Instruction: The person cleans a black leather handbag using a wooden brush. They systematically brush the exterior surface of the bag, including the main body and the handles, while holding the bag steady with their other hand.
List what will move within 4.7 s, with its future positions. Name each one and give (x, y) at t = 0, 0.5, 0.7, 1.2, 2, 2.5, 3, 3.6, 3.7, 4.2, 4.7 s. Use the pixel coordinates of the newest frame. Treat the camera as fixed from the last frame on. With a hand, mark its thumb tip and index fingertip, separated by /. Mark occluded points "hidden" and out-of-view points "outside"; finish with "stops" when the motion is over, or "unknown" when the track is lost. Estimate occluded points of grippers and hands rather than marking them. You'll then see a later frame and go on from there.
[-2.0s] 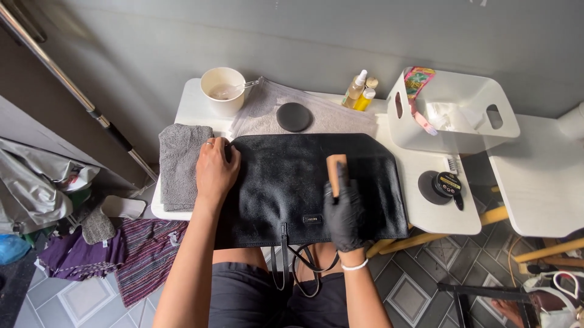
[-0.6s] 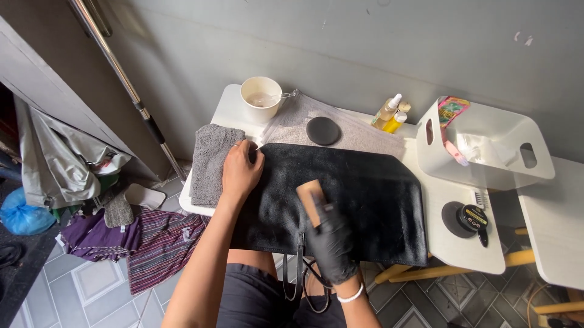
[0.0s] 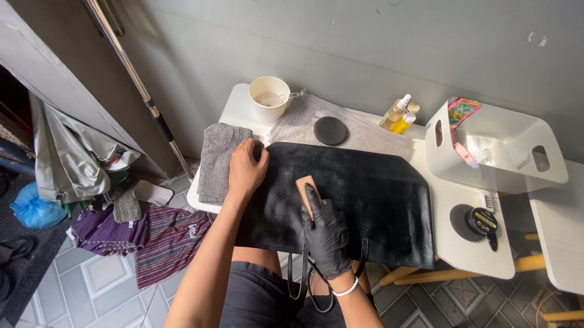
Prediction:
wooden brush: (308, 195) (273, 213) (272, 218) (263, 224) (285, 193) (254, 221) (271, 197) (292, 198) (281, 211) (319, 203) (342, 198)
left hand: (263, 152)/(259, 150) (259, 150)/(258, 149) (258, 151)/(258, 148) (258, 151)/(258, 148) (257, 150)/(258, 146) (250, 147)/(253, 141) (250, 147)/(253, 142) (256, 149)/(257, 145) stops
right hand: (306, 213)/(308, 184) (276, 228)/(271, 204) (277, 232)/(268, 209) (267, 239)/(262, 211) (281, 206)/(284, 186) (260, 238)/(252, 209) (272, 213)/(268, 185) (288, 216)/(286, 191) (283, 228)/(274, 206) (310, 216)/(314, 196) (332, 208)/(338, 190)

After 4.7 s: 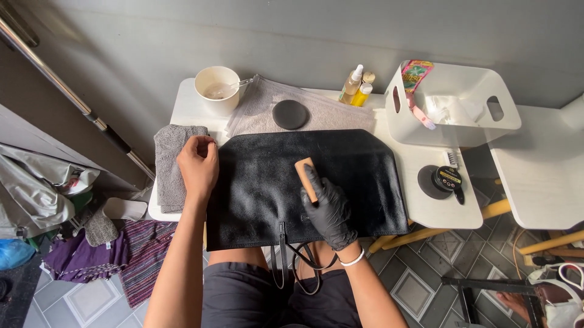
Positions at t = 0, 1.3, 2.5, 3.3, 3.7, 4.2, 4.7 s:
wooden brush: (308, 179) (340, 165) (359, 161) (344, 165) (359, 163) (350, 166) (346, 165)
right hand: (300, 191)/(302, 172) (333, 174)/(338, 153) (349, 165)/(359, 151) (332, 172)/(336, 159) (350, 167)/(363, 149) (339, 170)/(346, 157) (334, 172)/(341, 158)

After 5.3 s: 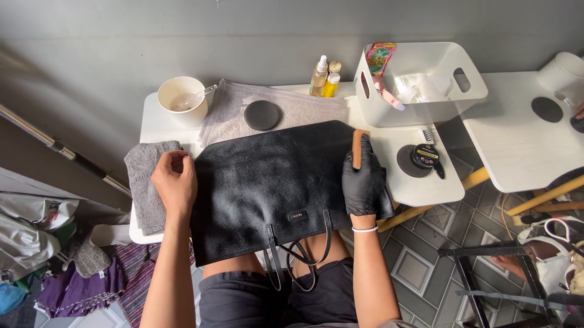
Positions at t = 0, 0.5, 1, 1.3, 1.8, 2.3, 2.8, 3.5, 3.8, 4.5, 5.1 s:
wooden brush: (360, 149) (363, 176) (364, 203) (374, 204) (374, 205) (377, 205) (382, 188) (375, 194) (376, 194) (371, 197) (363, 197)
left hand: (185, 160)/(187, 155) (187, 161)/(188, 157) (187, 160)/(189, 157) (189, 162)/(190, 158) (188, 162)/(189, 158) (189, 161)/(188, 159) (186, 162)/(188, 157) (207, 186)/(206, 178) (299, 299)/(297, 295) (236, 273)/(243, 258) (248, 265)/(253, 250)
right hand: (351, 149)/(362, 134) (355, 181)/(363, 164) (350, 209)/(361, 195) (366, 206)/(384, 192) (360, 211)/(375, 196) (368, 213)/(383, 194) (374, 191)/(384, 175) (369, 205)/(380, 182) (371, 207)/(382, 182) (366, 208)/(375, 186) (356, 204)/(367, 182)

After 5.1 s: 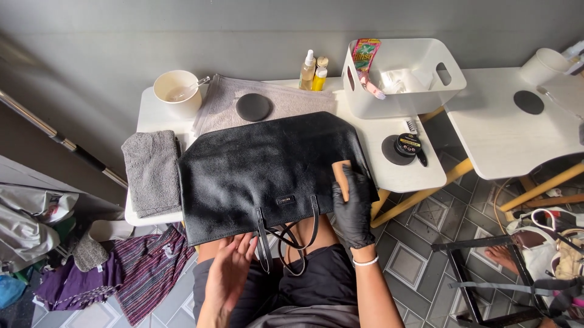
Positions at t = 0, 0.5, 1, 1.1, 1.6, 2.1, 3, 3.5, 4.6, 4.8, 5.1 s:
wooden brush: (342, 179) (340, 181) (352, 182) (352, 185) (325, 196) (308, 197) (291, 197) (264, 206) (229, 210) (223, 221) (210, 207)
black leather handbag: (276, 174) (271, 174) (273, 176) (275, 176) (273, 176) (270, 176) (266, 175) (263, 173) (255, 172) stops
left hand: (233, 243)/(238, 230) (242, 227)/(259, 222) (247, 226)/(264, 223) (247, 227)/(265, 224) (245, 225)/(263, 222) (243, 225)/(262, 222) (242, 224)/(261, 218) (225, 220)/(257, 215) (176, 240)/(212, 215) stops
right hand: (336, 187)/(345, 165) (337, 189)/(342, 166) (346, 191)/(352, 167) (348, 195)/(354, 171) (324, 208)/(322, 183) (304, 207)/(305, 189) (287, 208)/(287, 183) (265, 219)/(256, 198) (233, 224)/(220, 205) (225, 235)/(216, 218) (219, 220)/(197, 204)

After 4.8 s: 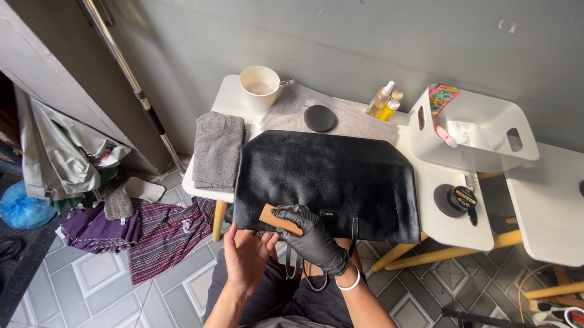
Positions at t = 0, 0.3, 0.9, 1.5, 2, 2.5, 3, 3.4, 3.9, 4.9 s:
wooden brush: (280, 220) (274, 204) (251, 216) (248, 202) (244, 197) (244, 208) (250, 214) (264, 204) (274, 213) (316, 204)
left hand: (234, 224)/(267, 208) (232, 223)/(268, 207) (221, 221)/(267, 212) (220, 221)/(267, 206) (215, 225)/(266, 206) (213, 226)/(266, 206) (211, 226)/(267, 207) (212, 226)/(266, 205) (218, 221)/(267, 203) (252, 227)/(278, 234)
right hand: (278, 234)/(276, 215) (278, 218)/(266, 197) (258, 227)/(246, 209) (245, 224)/(243, 198) (253, 210)/(238, 193) (245, 222)/(238, 204) (251, 226)/(243, 211) (271, 218)/(263, 201) (278, 226)/(270, 207) (318, 215)/(315, 197)

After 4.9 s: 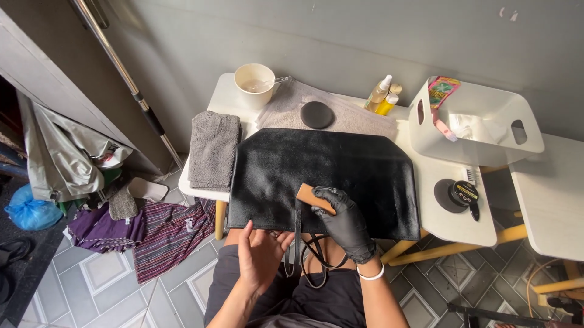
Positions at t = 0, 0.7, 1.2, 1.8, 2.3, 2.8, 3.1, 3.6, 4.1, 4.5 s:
wooden brush: (316, 199) (327, 208) (339, 214) (342, 224) (343, 227) (371, 229) (369, 223) (389, 222) (401, 220) (409, 214)
black leather handbag: (324, 183) (328, 184) (334, 187) (333, 188) (337, 188) (335, 191) (335, 189) (330, 187) (330, 183) (326, 180)
left hand: (250, 224)/(277, 230) (265, 221)/(301, 212) (281, 223)/(317, 221) (295, 221)/(327, 232) (307, 219)/(334, 227) (312, 223)/(342, 223) (321, 222)/(343, 224) (336, 235)/(353, 229) (339, 228)/(350, 235) (338, 226)/(357, 235)
right hand: (318, 210)/(315, 192) (328, 220)/(327, 202) (338, 225)/(341, 207) (336, 237)/(345, 218) (337, 239)/(347, 222) (361, 235)/(382, 218) (359, 229)/(378, 209) (380, 229)/(402, 208) (392, 226)/(413, 210) (400, 223)/(426, 201)

